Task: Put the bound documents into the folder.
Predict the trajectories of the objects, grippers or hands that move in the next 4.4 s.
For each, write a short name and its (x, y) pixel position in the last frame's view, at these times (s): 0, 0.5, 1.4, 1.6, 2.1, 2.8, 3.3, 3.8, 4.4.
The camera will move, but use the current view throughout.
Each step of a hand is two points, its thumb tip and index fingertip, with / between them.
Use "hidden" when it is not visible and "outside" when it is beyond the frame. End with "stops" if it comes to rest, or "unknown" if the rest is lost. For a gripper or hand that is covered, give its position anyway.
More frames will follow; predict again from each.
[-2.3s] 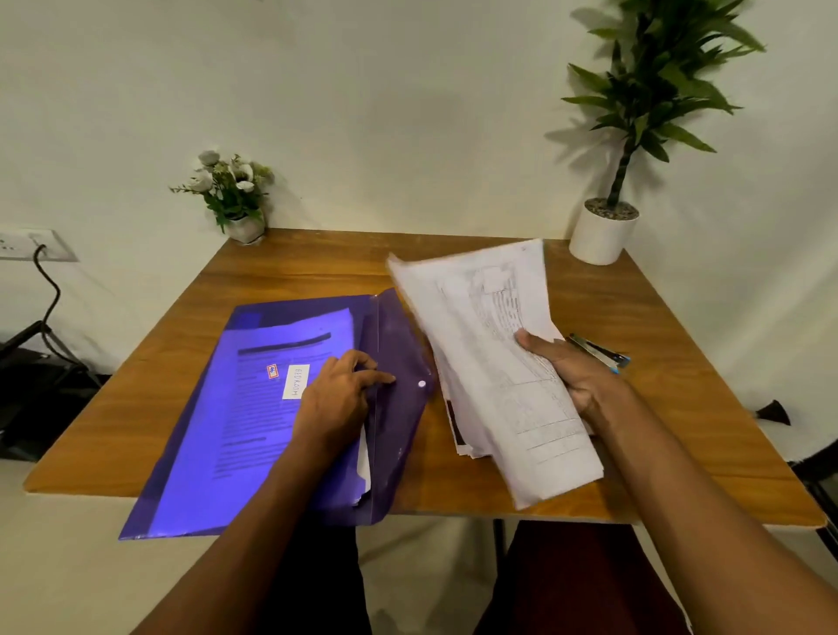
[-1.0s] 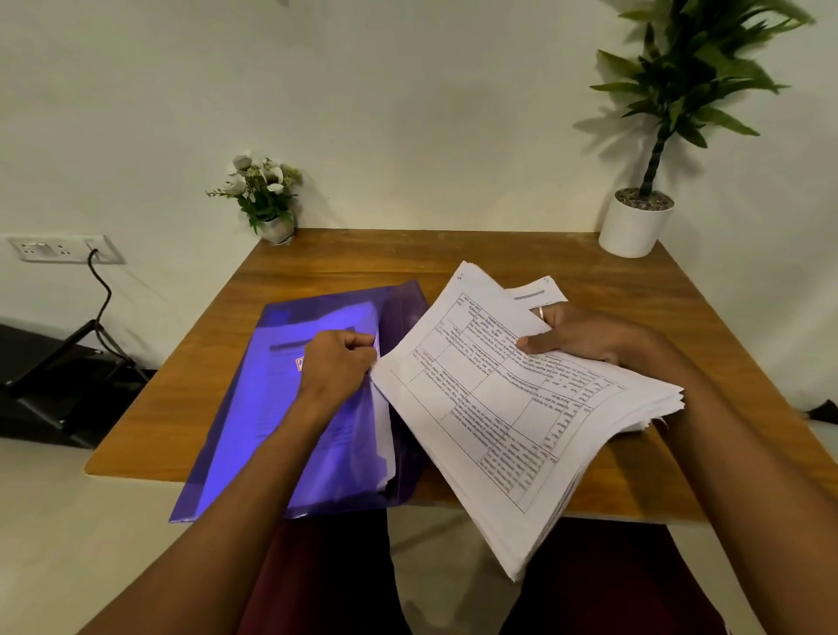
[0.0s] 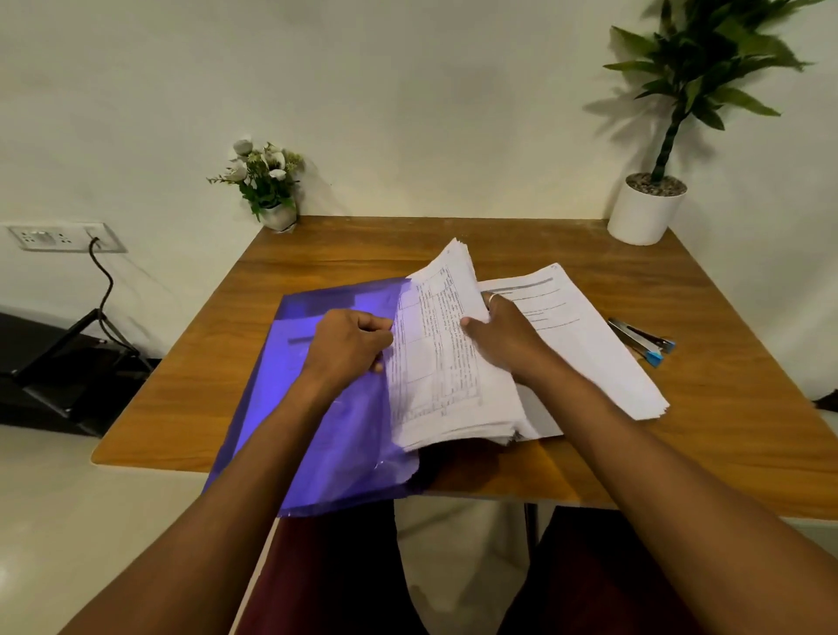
purple translucent plastic folder: (327, 399) (347, 389) (340, 390) (341, 391) (339, 390) (340, 390) (341, 390) (334, 389) (323, 395)
stapled document with printed tables: (443, 356) (363, 396) (318, 400) stops
stapled document with grey header: (574, 347) (574, 347) (574, 347) (574, 347) (558, 353) (560, 352) (585, 328) (558, 332) (497, 354)
left hand: (382, 337)/(391, 337) (388, 335)/(401, 330) (402, 353)/(405, 339) (402, 351)/(405, 338) (402, 350)/(404, 337) (401, 351)/(405, 340) (401, 351)/(404, 339) (400, 354)/(402, 328) (401, 359)/(423, 337)
right hand: (459, 316)/(458, 308) (397, 350)/(389, 346) (549, 330)/(592, 312) (549, 328)/(604, 307) (569, 330)/(581, 325) (558, 334)/(573, 316) (605, 286)/(608, 284) (593, 307)/(576, 303) (524, 317)/(520, 310)

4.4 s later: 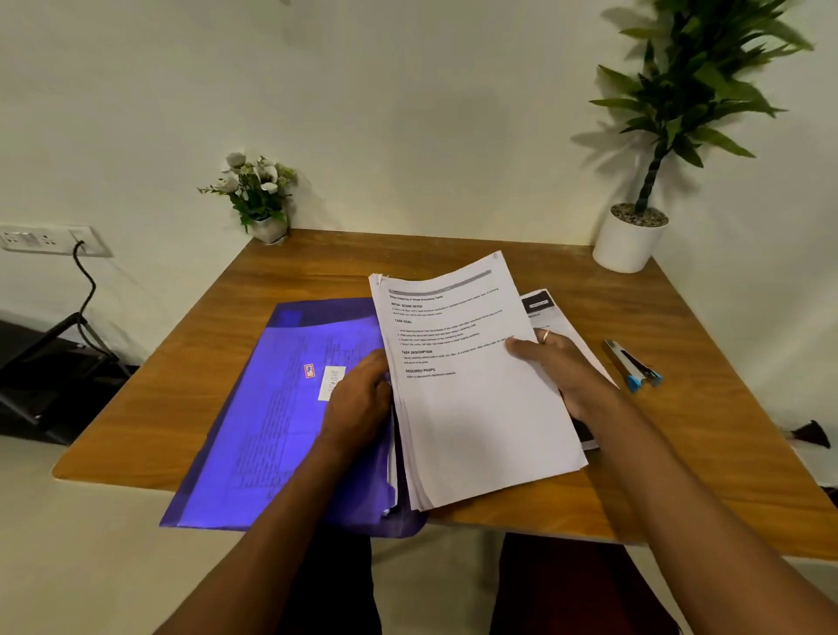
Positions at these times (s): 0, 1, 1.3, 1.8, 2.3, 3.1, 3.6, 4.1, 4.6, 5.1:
purple translucent plastic folder: (301, 412) (305, 418) (303, 412) (307, 411) (302, 408) (337, 408) (345, 409) stops
stapled document with grey header: (474, 380) (516, 401) (519, 407) (482, 403) (457, 371) (384, 404) (345, 412) (323, 416) stops
stapled document with black bands: (563, 343) (563, 343) (563, 343) (563, 343) (563, 343) (563, 343) (563, 343) (543, 379) (542, 378) (553, 354)
left hand: (383, 378)/(405, 357) (382, 394)/(365, 383) (348, 377)/(340, 390) (369, 362)/(354, 388) (366, 362)/(349, 387) (384, 356)/(365, 384) (388, 368)/(378, 394) (389, 384)/(377, 409) stops
right hand: (506, 341)/(503, 333) (530, 347)/(524, 343) (527, 346)/(520, 343) (473, 337)/(479, 340) (480, 320)/(484, 322) (419, 359)/(418, 350) (389, 405)/(388, 389) (523, 358)/(566, 326) (540, 345)/(568, 322) (581, 313)/(582, 310)

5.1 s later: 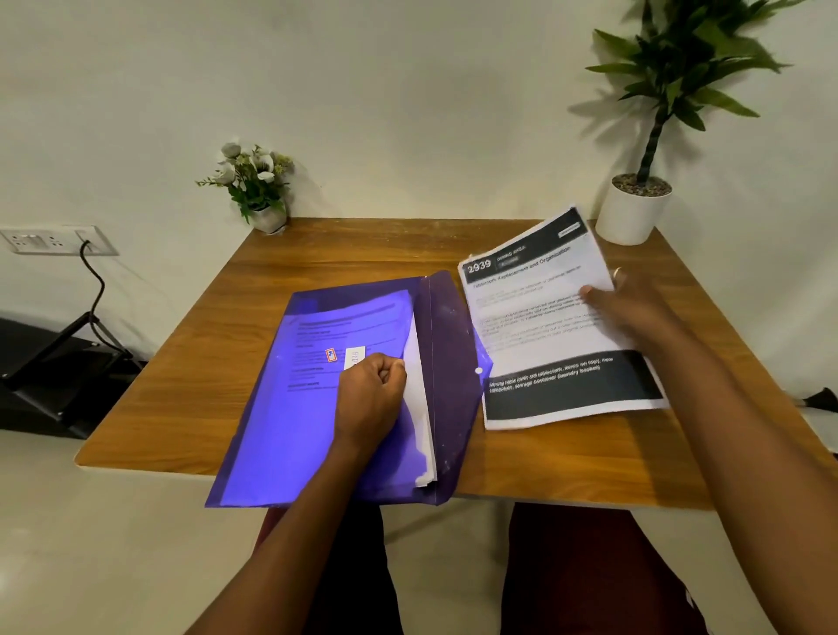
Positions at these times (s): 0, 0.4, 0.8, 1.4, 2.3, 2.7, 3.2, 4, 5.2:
purple translucent plastic folder: (351, 390) (352, 391) (342, 390) (329, 394) (342, 391) (356, 386) (361, 381) (373, 390) (397, 398)
stapled document with black bands: (553, 325) (555, 278) (534, 370) (466, 377) (424, 372) (379, 383) (349, 382) (361, 398) (361, 398)
left hand: (393, 363)/(382, 389) (392, 363)/(378, 389) (385, 345)/(372, 371) (392, 352)/(383, 373) (395, 344)/(388, 363) (402, 344)/(397, 364) (404, 345)/(402, 361) (417, 341)/(417, 355) (448, 393)/(426, 347)
right hand: (582, 286)/(583, 283) (590, 250)/(588, 244) (541, 325)/(541, 325) (472, 324)/(477, 326) (460, 325)/(462, 321) (416, 351)/(417, 340) (398, 359)/(380, 354) (470, 359)/(478, 334) (448, 364)/(450, 376)

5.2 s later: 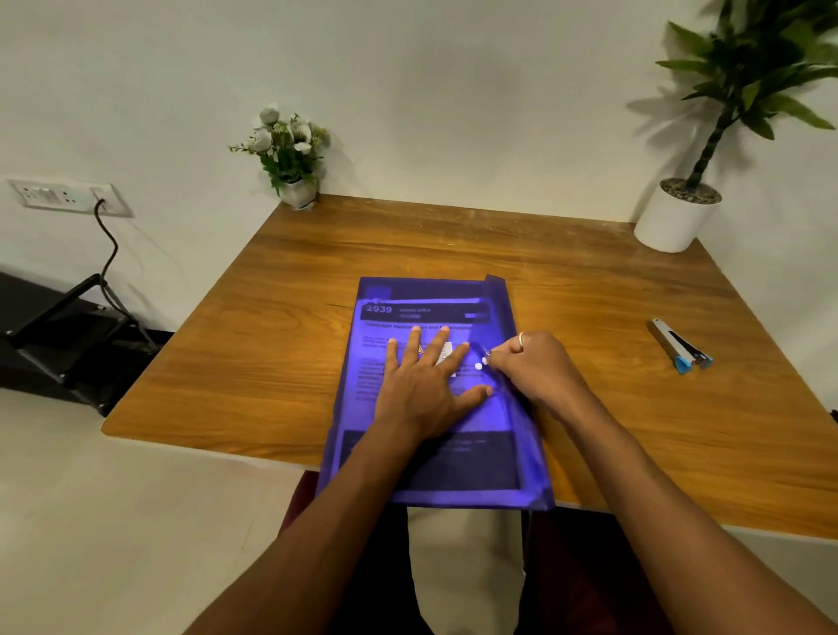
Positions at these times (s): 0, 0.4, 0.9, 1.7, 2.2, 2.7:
purple translucent plastic folder: (435, 390) (434, 391) (433, 392) (487, 382) (490, 379) (494, 378)
stapled document with black bands: (426, 393) (426, 393) (426, 393) (484, 388) stops
left hand: (489, 390)/(465, 341) (490, 396)/(460, 338) (486, 397)/(459, 338) (437, 366)/(431, 340) (442, 358)/(435, 336) (444, 357)/(439, 354)
right hand: (491, 360)/(492, 373) (488, 367)/(491, 381) (481, 365)/(487, 383) (533, 366)/(538, 379) (523, 363)/(535, 359) (524, 361)/(537, 369)

